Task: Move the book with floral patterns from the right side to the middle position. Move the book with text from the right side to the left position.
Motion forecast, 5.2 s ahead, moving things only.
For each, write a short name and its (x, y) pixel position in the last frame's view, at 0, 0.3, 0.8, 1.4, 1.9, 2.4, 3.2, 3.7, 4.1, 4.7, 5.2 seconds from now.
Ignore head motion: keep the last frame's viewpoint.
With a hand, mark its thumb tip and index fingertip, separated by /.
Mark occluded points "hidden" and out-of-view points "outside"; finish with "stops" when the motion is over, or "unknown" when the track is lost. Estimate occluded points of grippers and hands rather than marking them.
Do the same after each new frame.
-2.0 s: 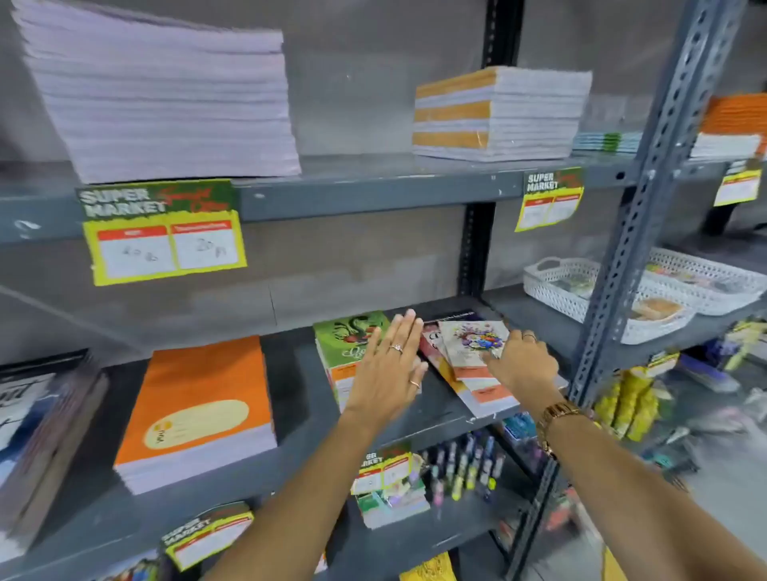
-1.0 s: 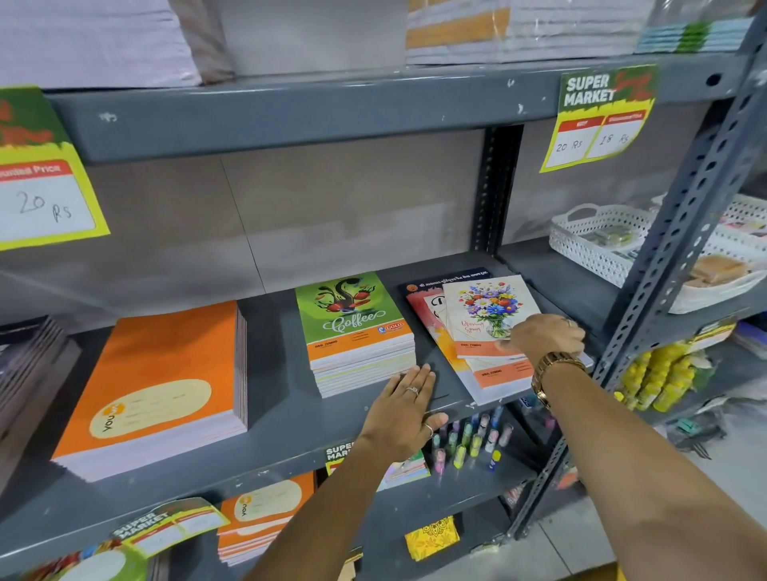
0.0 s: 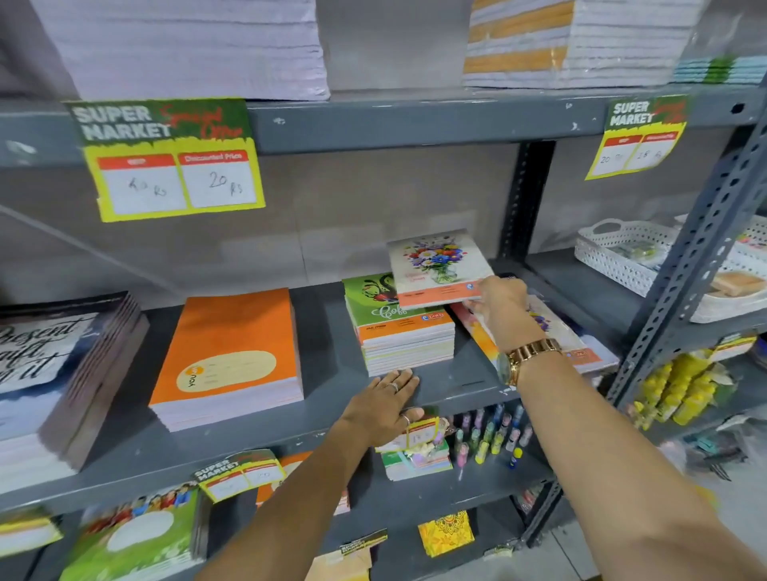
floral cover notebook: (439, 268) (395, 297) (394, 299) (394, 299) (394, 299) (394, 299) hidden hidden hidden hidden hidden
floral cover notebook: (551, 327) (551, 327) (551, 327) (531, 321) (534, 318) (512, 284) (392, 288) (398, 298) stops
"Present is a gift" notebook: (477, 326) (477, 326) (477, 326) (477, 326) (477, 326) (477, 326) (477, 326) (477, 326) (530, 319) (544, 316) (530, 291)
left hand: (421, 407)/(417, 369) (415, 407)/(412, 372) (430, 402)/(415, 369) (485, 388)/(477, 356) (493, 393)/(482, 355) (472, 399)/(465, 365) (409, 406)/(402, 372) (418, 395)/(411, 365) (480, 372)/(466, 352) (505, 375)/(502, 371) (491, 340)/(493, 329)
right hand: (482, 282)/(484, 281) (432, 310)/(442, 304) (442, 300)/(457, 299) (528, 342)/(574, 336) (523, 341)/(592, 322) (538, 278)/(557, 262) (440, 276)/(444, 285) (452, 287)/(461, 291) (544, 325)/(554, 320) (577, 342)/(591, 340) (580, 310)/(591, 311)

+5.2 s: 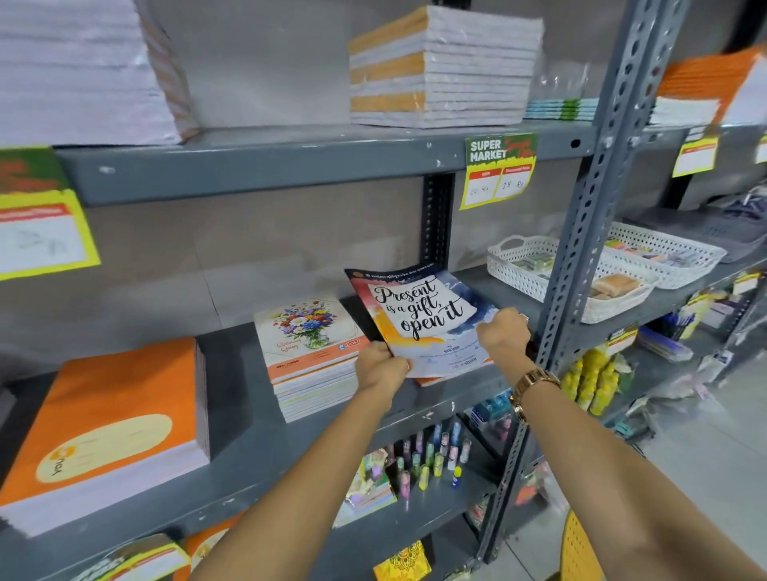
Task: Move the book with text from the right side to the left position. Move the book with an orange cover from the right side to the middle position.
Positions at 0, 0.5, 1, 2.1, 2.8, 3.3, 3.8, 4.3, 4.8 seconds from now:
"Present is a gift" notebook: (422, 319) (235, 328) outside outside outside stops
orange cover notebook: (429, 381) (429, 381) (429, 381) (429, 381) (429, 381) (421, 334) (434, 331) (445, 336) (398, 300)
left hand: (405, 367)/(403, 357) (216, 384)/(227, 366) outside outside (138, 367)/(150, 371) (372, 350)/(378, 354) (431, 363)/(419, 365) (419, 366)/(423, 361) (358, 329)/(371, 323)
right hand: (485, 326)/(496, 325) (338, 320)/(365, 315) (93, 384)/(99, 383) outside (272, 379)/(291, 359) (445, 336)/(461, 326) (466, 351)/(508, 336) (476, 364)/(498, 364) (447, 333)/(463, 339)

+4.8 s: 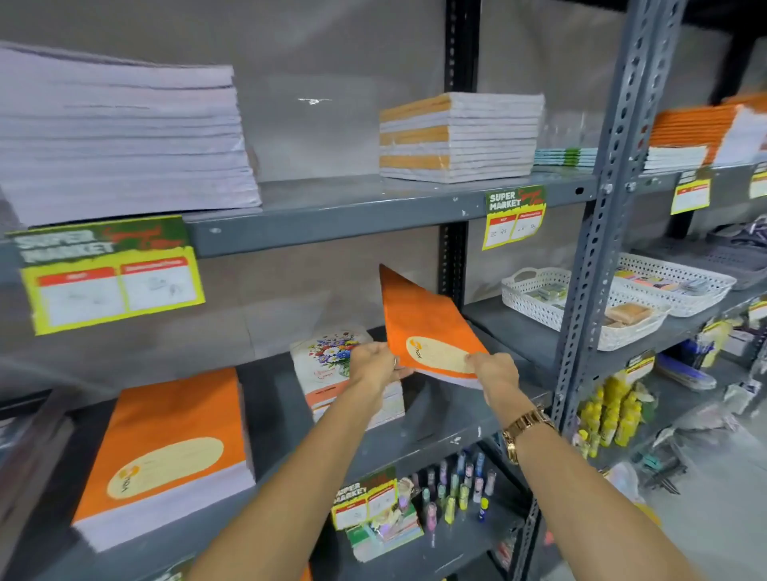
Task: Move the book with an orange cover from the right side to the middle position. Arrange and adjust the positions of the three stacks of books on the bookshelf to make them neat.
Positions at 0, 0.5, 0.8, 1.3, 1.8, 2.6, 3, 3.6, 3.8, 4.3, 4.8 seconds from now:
orange cover notebook: (429, 329) (260, 355) (172, 385) (157, 426) (160, 431) (167, 428) stops
left hand: (393, 356)/(405, 351) (198, 417)/(212, 401) (89, 469)/(113, 447) (77, 489)/(81, 497) (100, 499)/(116, 471) (64, 535)/(107, 464) (64, 536)/(105, 465) (154, 501)/(137, 455) (222, 460)/(208, 423) (327, 406)/(306, 383) (323, 408)/(312, 381)
right hand: (471, 360)/(487, 365) (309, 371)/(329, 368) (232, 406)/(229, 398) (232, 433)/(234, 432) (206, 455)/(207, 424) (240, 465)/(199, 431) (234, 468)/(200, 432) (268, 432)/(272, 403) (323, 404)/(329, 379) (374, 376)/(390, 354) (374, 377)/(387, 351)

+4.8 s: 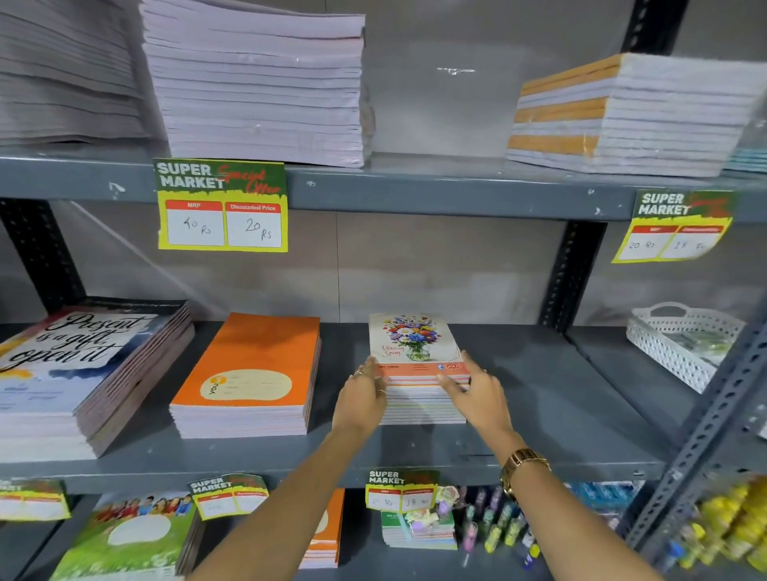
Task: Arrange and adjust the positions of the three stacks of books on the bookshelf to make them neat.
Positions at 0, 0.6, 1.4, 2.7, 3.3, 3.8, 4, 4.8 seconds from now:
left hand: (382, 387)/(379, 357) (381, 395)/(375, 356) (381, 391)/(381, 353) (365, 382)/(351, 346) (150, 378)/(153, 345) (6, 400)/(11, 364) outside outside
right hand: (441, 373)/(463, 351) (451, 381)/(468, 351) (456, 378)/(448, 354) (434, 385)/(445, 348) (249, 371)/(272, 329) (65, 401)/(86, 350) (34, 409)/(57, 360) (20, 394)/(65, 414)

